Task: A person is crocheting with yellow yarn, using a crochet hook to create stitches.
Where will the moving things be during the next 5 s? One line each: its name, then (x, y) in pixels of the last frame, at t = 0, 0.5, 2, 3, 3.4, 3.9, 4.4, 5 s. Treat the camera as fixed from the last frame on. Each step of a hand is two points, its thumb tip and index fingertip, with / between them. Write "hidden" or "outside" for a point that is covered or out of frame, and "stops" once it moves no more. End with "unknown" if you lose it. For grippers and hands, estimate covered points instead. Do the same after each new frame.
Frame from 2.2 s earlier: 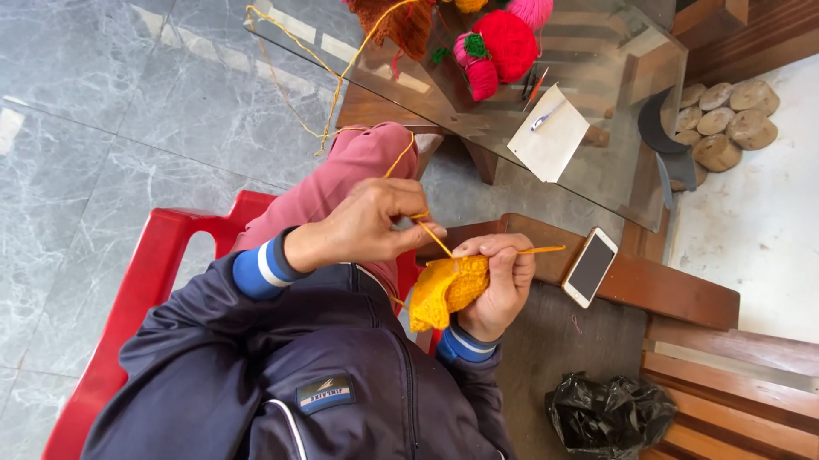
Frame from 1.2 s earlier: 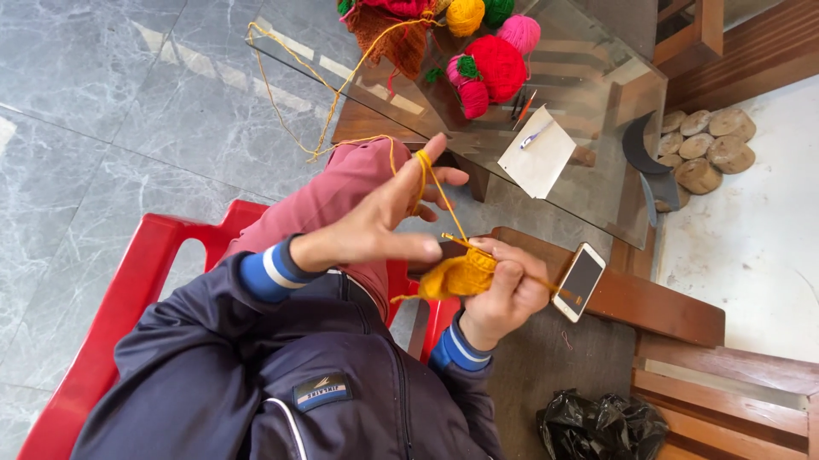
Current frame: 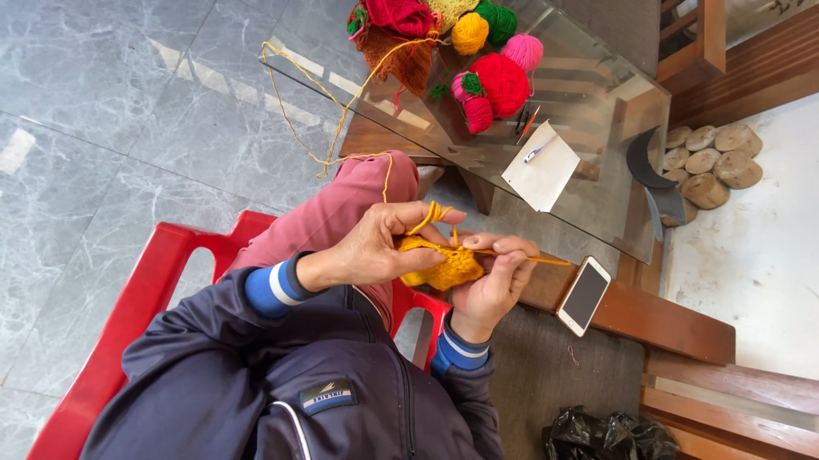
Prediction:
gold crochet hook: (509, 254) (505, 248) (474, 286) (455, 254) (485, 277) (503, 290) (485, 274) (481, 274)
yellow crocheted piece: (442, 264) (429, 263) (426, 250) (423, 242) (430, 259) (425, 264) (432, 269) (430, 261)
left hand: (443, 256)/(461, 214) (428, 246)/(454, 212) (440, 231)/(443, 194) (443, 243)/(426, 156) (444, 254)/(429, 149) (441, 250)/(459, 177) (451, 262)/(456, 178) (447, 249)/(448, 163)
right hand: (523, 258)/(504, 253) (522, 246)/(500, 244) (472, 280)/(464, 264) (444, 244)/(450, 234) (478, 279)/(462, 255) (506, 291)/(492, 274) (482, 263)/(467, 253) (472, 279)/(464, 250)

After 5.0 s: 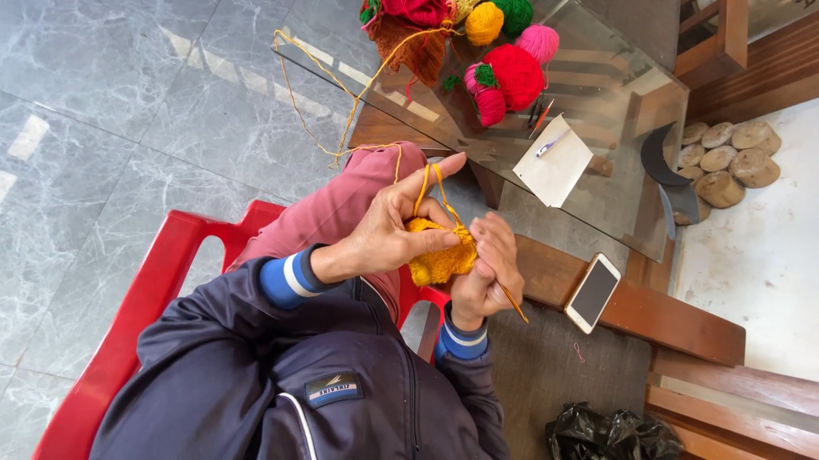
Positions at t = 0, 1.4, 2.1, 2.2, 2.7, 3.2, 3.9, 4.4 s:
gold crochet hook: (493, 271) (503, 299) (506, 269) (501, 272) (507, 289) (506, 293) (501, 292) (503, 246)
yellow crocheted piece: (442, 257) (429, 268) (441, 270) (439, 268) (425, 270) (404, 278) (386, 281) (436, 260)
left hand: (459, 246)/(462, 158) (449, 247)/(469, 185) (457, 245)/(457, 167) (454, 242)/(458, 170) (444, 241)/(459, 181) (439, 258)/(471, 200) (421, 252)/(469, 210) (455, 248)/(467, 183)
right hand: (484, 276)/(475, 247) (503, 306)/(496, 279) (503, 266)/(487, 250) (501, 270)/(487, 251) (508, 292)/(494, 269) (504, 304)/(491, 276) (501, 304)/(487, 279) (503, 237)/(485, 240)

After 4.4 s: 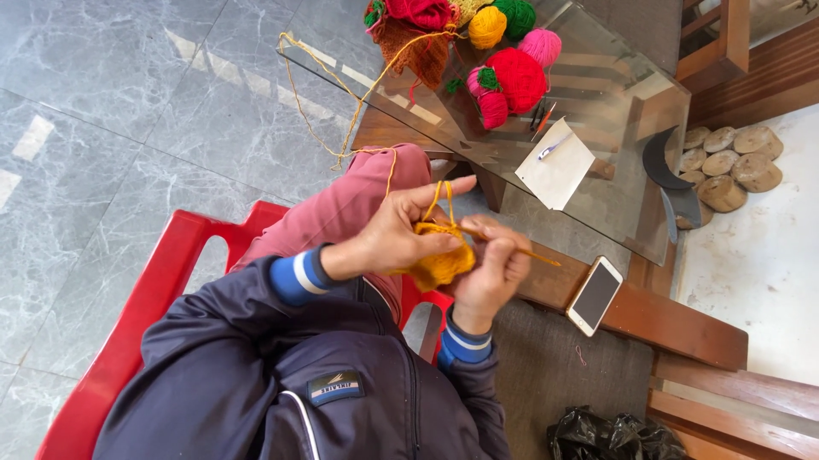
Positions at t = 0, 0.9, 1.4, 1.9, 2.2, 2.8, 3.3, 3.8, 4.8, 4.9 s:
gold crochet hook: (505, 245) (507, 239) (512, 245) (507, 273) (522, 249) (526, 250) (517, 256) (469, 257) (511, 248) (520, 248)
yellow crocheted piece: (439, 259) (453, 255) (449, 263) (460, 260) (449, 255) (436, 258) (435, 257) (433, 241) (448, 257) (452, 260)
left hand: (458, 247)/(470, 183) (421, 177)/(456, 171) (433, 216)/(474, 183) (473, 261)/(467, 168) (459, 253)/(471, 175) (445, 244)/(466, 175) (447, 245)/(470, 183) (456, 242)/(454, 169) (456, 247)/(472, 202) (454, 234)/(464, 223)
right hand: (506, 236)/(488, 239) (526, 231)/(508, 237) (527, 238)/(508, 244) (491, 243)/(509, 242) (539, 250)/(517, 245) (535, 249)/(514, 246) (517, 252)/(499, 247) (457, 254)/(461, 238) (517, 246)/(495, 245) (534, 246)/(513, 249)

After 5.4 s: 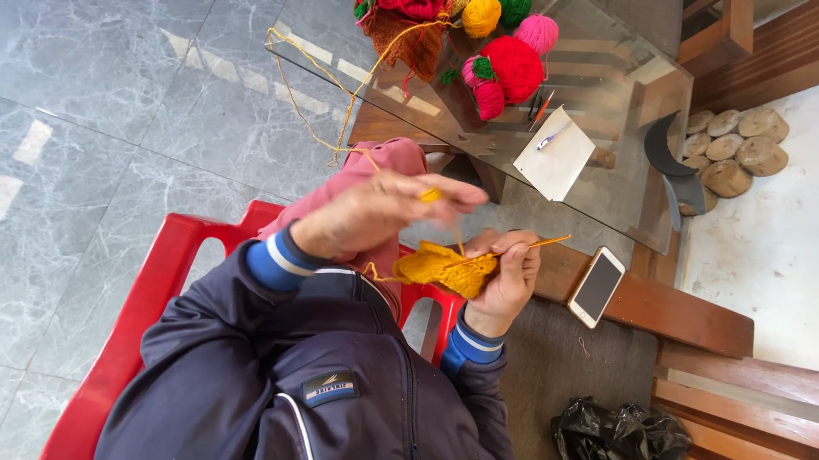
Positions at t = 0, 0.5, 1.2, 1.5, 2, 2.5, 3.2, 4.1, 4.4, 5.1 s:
gold crochet hook: (514, 249) (484, 251) (516, 277) (526, 268) (515, 263) (502, 259) (507, 280) (511, 288) (502, 291) (513, 268)
yellow crocheted piece: (448, 268) (443, 240) (440, 253) (440, 255) (457, 253) (446, 246) (444, 252) (426, 264) (419, 269) (440, 261)
left hand: (430, 209)/(450, 221) (472, 243)/(464, 163) (457, 238)/(469, 159) (454, 233)/(472, 172) (466, 243)/(464, 156) (460, 230)/(454, 145) (452, 238)/(464, 163) (452, 240)/(472, 172) (449, 244)/(470, 179) (459, 235)/(463, 166)
right hand: (526, 247)/(500, 252) (471, 244)/(477, 231) (525, 285)/(507, 265) (541, 277)/(518, 262) (520, 260)/(502, 249) (497, 262)/(488, 238) (506, 286)/(495, 261) (514, 292)/(502, 271) (501, 297)/(493, 273) (517, 272)/(500, 251)

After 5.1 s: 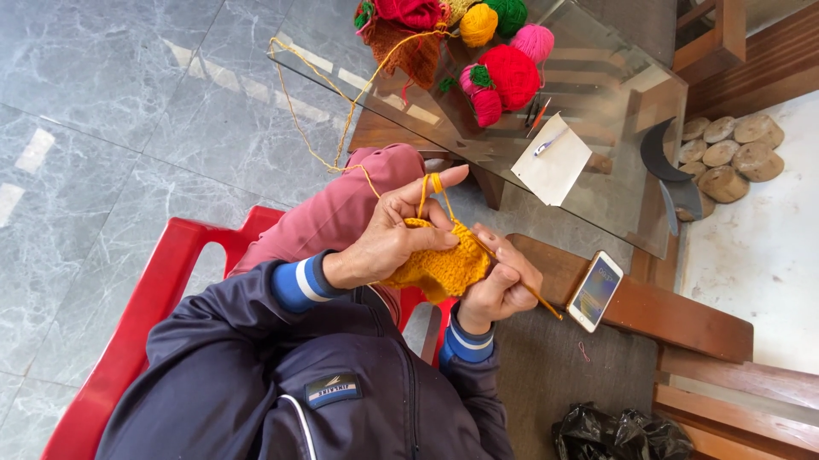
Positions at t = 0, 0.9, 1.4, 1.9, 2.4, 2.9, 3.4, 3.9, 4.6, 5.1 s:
gold crochet hook: (512, 272) (516, 290) (510, 273) (499, 238) (495, 248) (539, 262) (530, 252) (510, 256) (506, 243) (518, 246)
yellow crocheted piece: (440, 264) (412, 277) (405, 279) (448, 252) (448, 247) (480, 303) (461, 279) (451, 253) (448, 243) (439, 249)
left hand: (459, 239)/(462, 172) (443, 246)/(471, 197) (435, 250)/(466, 207) (462, 238)/(464, 176) (466, 238)/(462, 172) (434, 213)/(426, 221) (451, 277)/(451, 143) (470, 264)/(456, 148) (460, 257)/(462, 157) (447, 254)/(463, 169)
right hand: (516, 276)/(499, 255) (526, 301)/(507, 280) (533, 286)/(508, 271) (507, 236)/(488, 234) (498, 238)/(481, 235) (564, 258)/(536, 261) (530, 246)/(510, 252) (512, 256)/(493, 244) (526, 248)/(505, 242) (531, 246)/(508, 245)

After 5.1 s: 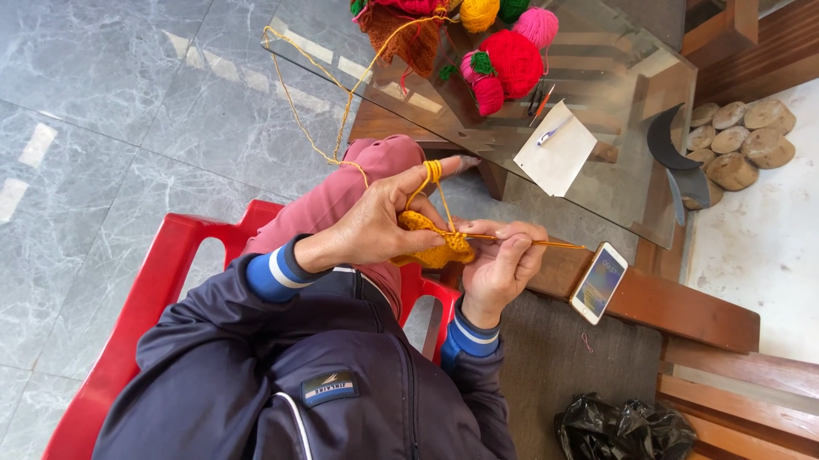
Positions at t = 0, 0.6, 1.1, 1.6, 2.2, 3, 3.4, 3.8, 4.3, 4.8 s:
gold crochet hook: (518, 240) (500, 261) (482, 264) (517, 256) (465, 239) (509, 278) (510, 281) (514, 256) stops
yellow crocheted piece: (436, 244) (431, 239) (421, 247) (434, 247) (432, 219) (439, 248) (440, 254) (452, 252) stops
left hand: (445, 249)/(461, 161) (441, 237)/(456, 162) (452, 246)/(451, 164) (445, 236)/(458, 164) (451, 225)/(453, 146) (449, 231)/(470, 169) (450, 231)/(470, 172) (460, 244)/(478, 188) (434, 210)/(435, 201) (439, 288)/(466, 147)
right hand: (532, 240)/(508, 239) (488, 252)/(478, 244) (471, 255)/(467, 239) (533, 260)/(509, 252) (452, 229)/(463, 219) (512, 285)/(503, 266) (518, 290)/(506, 272) (516, 248)/(500, 247) (535, 241)/(518, 242) (527, 246)/(509, 247)

